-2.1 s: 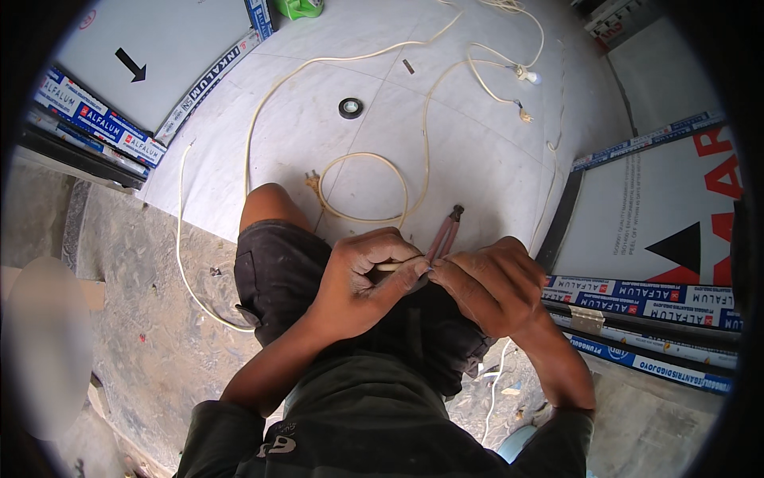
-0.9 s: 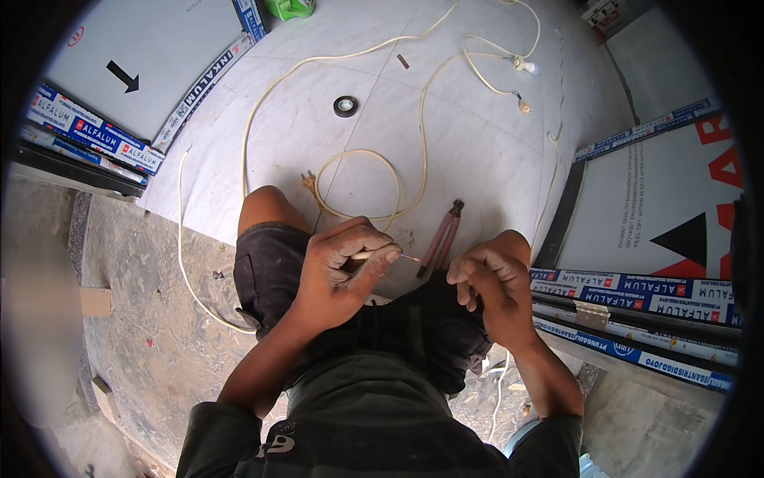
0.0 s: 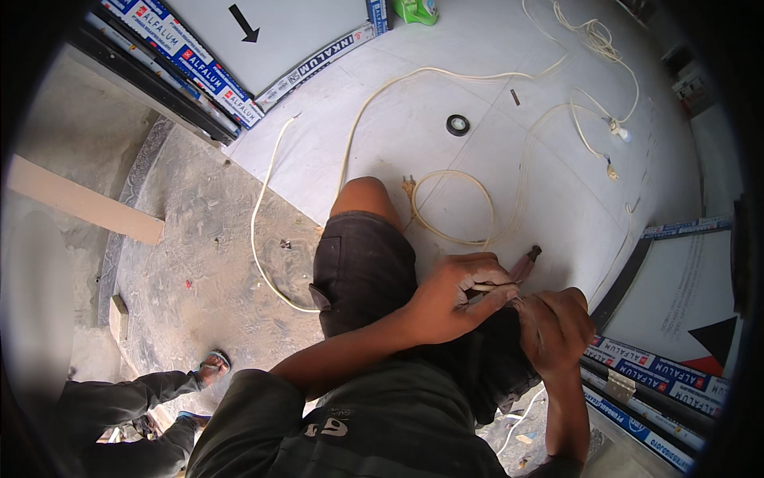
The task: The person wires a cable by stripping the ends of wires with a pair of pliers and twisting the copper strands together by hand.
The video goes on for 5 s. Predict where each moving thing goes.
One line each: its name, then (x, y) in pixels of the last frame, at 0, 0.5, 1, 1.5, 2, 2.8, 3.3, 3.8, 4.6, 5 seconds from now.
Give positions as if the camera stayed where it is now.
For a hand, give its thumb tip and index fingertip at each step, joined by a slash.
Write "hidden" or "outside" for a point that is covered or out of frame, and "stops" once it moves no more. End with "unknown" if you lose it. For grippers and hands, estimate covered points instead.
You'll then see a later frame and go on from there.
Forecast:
looped cream cable with bulb socket: (456, 241) (471, 241) (474, 246) (468, 236) (461, 235) (439, 229) (437, 229) (436, 230) (451, 235) (454, 237)
long cream electrical cable: (346, 153) (346, 153) (346, 153) (346, 153) (346, 153) (346, 153) (346, 153) (351, 154) (354, 132) (358, 120)
left hand: (502, 293)/(504, 290) (494, 289)/(495, 286) (501, 328)/(500, 328) (492, 323)/(494, 315) (487, 325)/(495, 317) (487, 314)/(488, 305) (351, 160)/(344, 145) (289, 134)/(287, 139) (453, 298)/(469, 282) (473, 288)/(480, 280)
right hand: (530, 294)/(533, 295) (551, 297)/(538, 305) (524, 325)/(527, 312) (541, 321)/(537, 325) (512, 324)/(511, 333) (501, 310)/(506, 303) (483, 288)/(486, 282) (500, 296)/(489, 302) (495, 271)/(502, 261) (484, 294)/(491, 276)

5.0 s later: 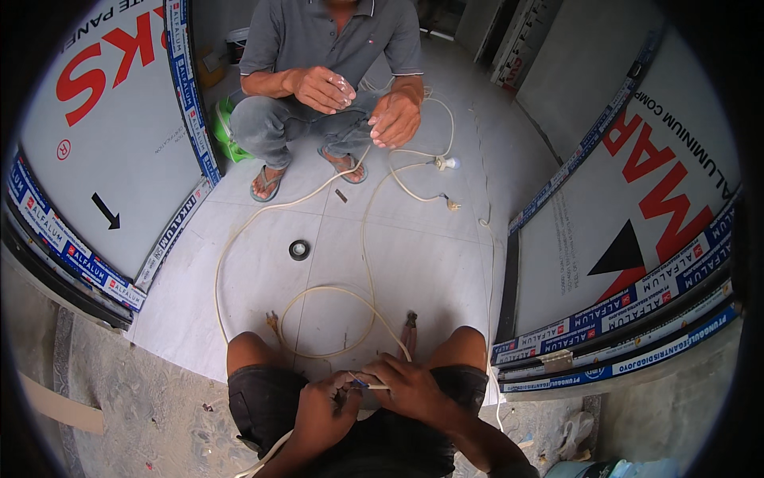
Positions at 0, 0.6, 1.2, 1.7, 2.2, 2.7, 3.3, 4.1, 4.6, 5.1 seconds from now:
long cream electrical cable: (216, 293) (224, 302) (224, 303) (225, 302) (225, 304) (226, 307) stops
left hand: (355, 386)/(358, 377) (356, 397)/(359, 397) (340, 383)/(341, 380) (330, 381)/(337, 367) (357, 390)/(357, 376) (356, 391)/(359, 383) (353, 393)/(357, 390) (353, 396)/(358, 399) stops
right hand: (370, 384)/(365, 370) (370, 380)/(373, 384) (376, 362)/(370, 365) (373, 379)/(365, 364) (383, 376)/(386, 369) (370, 389)/(370, 385) (368, 398)/(369, 392) (369, 400)/(368, 396) (368, 403)/(375, 396) (371, 401)/(363, 394)

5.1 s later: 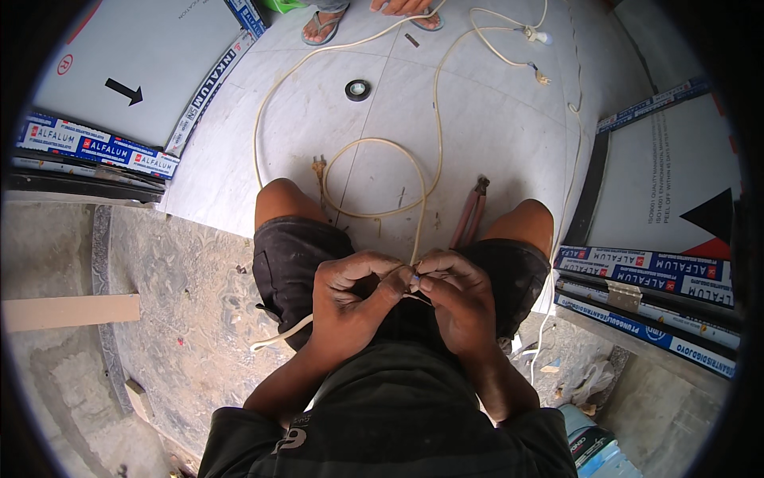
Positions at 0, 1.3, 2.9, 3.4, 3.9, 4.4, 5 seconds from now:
left hand: (404, 276)/(408, 277) (409, 276)/(415, 286) (410, 294)/(411, 304) (412, 290)/(411, 304) (418, 299)/(422, 286) (426, 306)/(424, 296) (427, 305)/(433, 295)
right hand: (425, 280)/(417, 268) (423, 294)/(422, 275) (435, 300)/(430, 281) (425, 290)/(417, 288) (430, 287)/(427, 285) (440, 300)/(436, 296) (439, 310)/(444, 297)

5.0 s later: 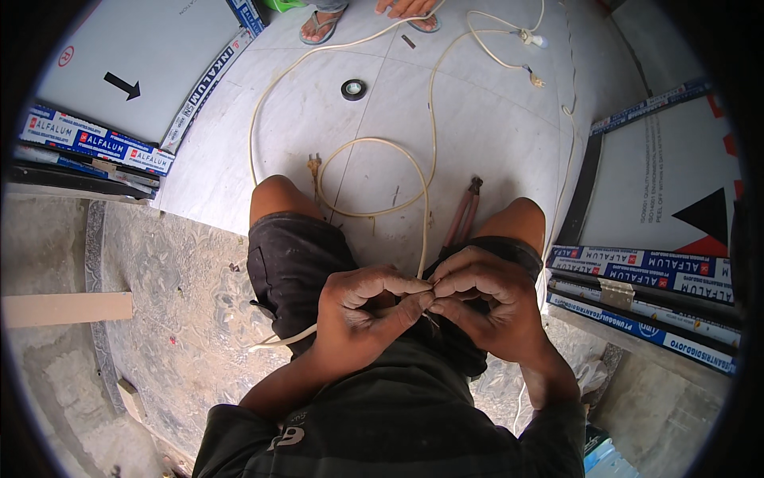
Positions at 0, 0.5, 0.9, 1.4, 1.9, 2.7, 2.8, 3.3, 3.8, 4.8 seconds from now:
long cream electrical cable: (250, 141) (250, 141) (249, 147) (244, 157) (243, 160) (254, 149) stops
left hand: (422, 299)/(427, 289) (427, 296)/(433, 288) (435, 309)/(435, 296) (440, 318)/(438, 305) (432, 318)/(427, 310) (438, 321)/(433, 312) (435, 322)/(430, 313) (418, 306)/(419, 303) (422, 310)/(422, 305) (429, 321)/(432, 308)
right hand: (433, 304)/(438, 291) (447, 293)/(449, 288) (465, 298)/(458, 285) (465, 307)/(460, 297) (452, 304)/(449, 296) (455, 314)/(452, 306) (454, 315)/(447, 308) (449, 302)/(437, 290) (447, 303)/(443, 295) (454, 308)/(451, 299)

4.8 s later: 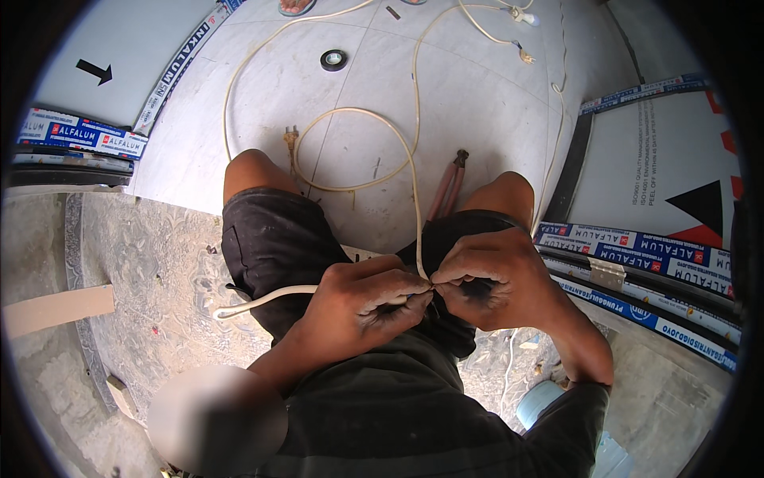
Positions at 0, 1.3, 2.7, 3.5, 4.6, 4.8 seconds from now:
pink-handled cutting pliers: (449, 184) (448, 192) (460, 313) (456, 315) (450, 290) (445, 274)
looped cream cable with bulb socket: (344, 188) (344, 189) (331, 189) stops
long cream electrical cable: (224, 118) (223, 119) (212, 132) stops
left hand: (417, 302)/(421, 288) (395, 272)/(394, 261) (384, 287)/(386, 265) (388, 290)/(391, 270) (370, 250)/(376, 239) (369, 250)/(375, 240)
right hand: (444, 287)/(442, 278) (445, 172)/(452, 163) (466, 345)/(436, 311) (454, 345)/(440, 316) (441, 298)/(424, 274) (433, 284)/(415, 264)

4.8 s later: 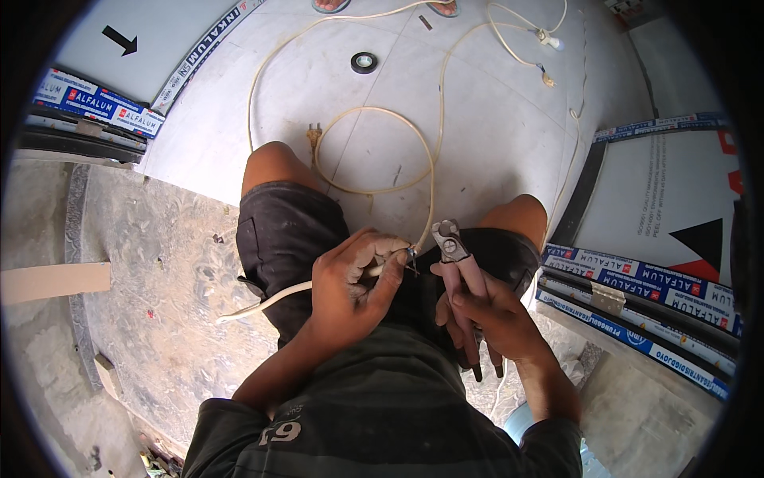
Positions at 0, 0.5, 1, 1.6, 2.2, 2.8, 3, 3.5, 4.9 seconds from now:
pink-handled cutting pliers: (463, 287) (463, 278) (480, 273) (463, 285) (458, 288) (490, 295) (465, 299) (471, 297) (491, 273)
left hand: (397, 258)/(405, 249) (400, 253)/(405, 249) (408, 261)/(410, 258) (418, 262)/(421, 261) (421, 260)/(426, 259) (419, 258)/(424, 253) (416, 256)/(421, 252) (421, 253)/(429, 251) (434, 286)/(434, 274)
right hand: (455, 296)/(435, 275) (445, 291)/(425, 286) (452, 289)/(454, 258) (448, 296)/(472, 237) (459, 285)/(481, 231) (458, 306)/(459, 281) (440, 305)/(444, 281) (450, 300)/(460, 271) (450, 285)/(454, 264)

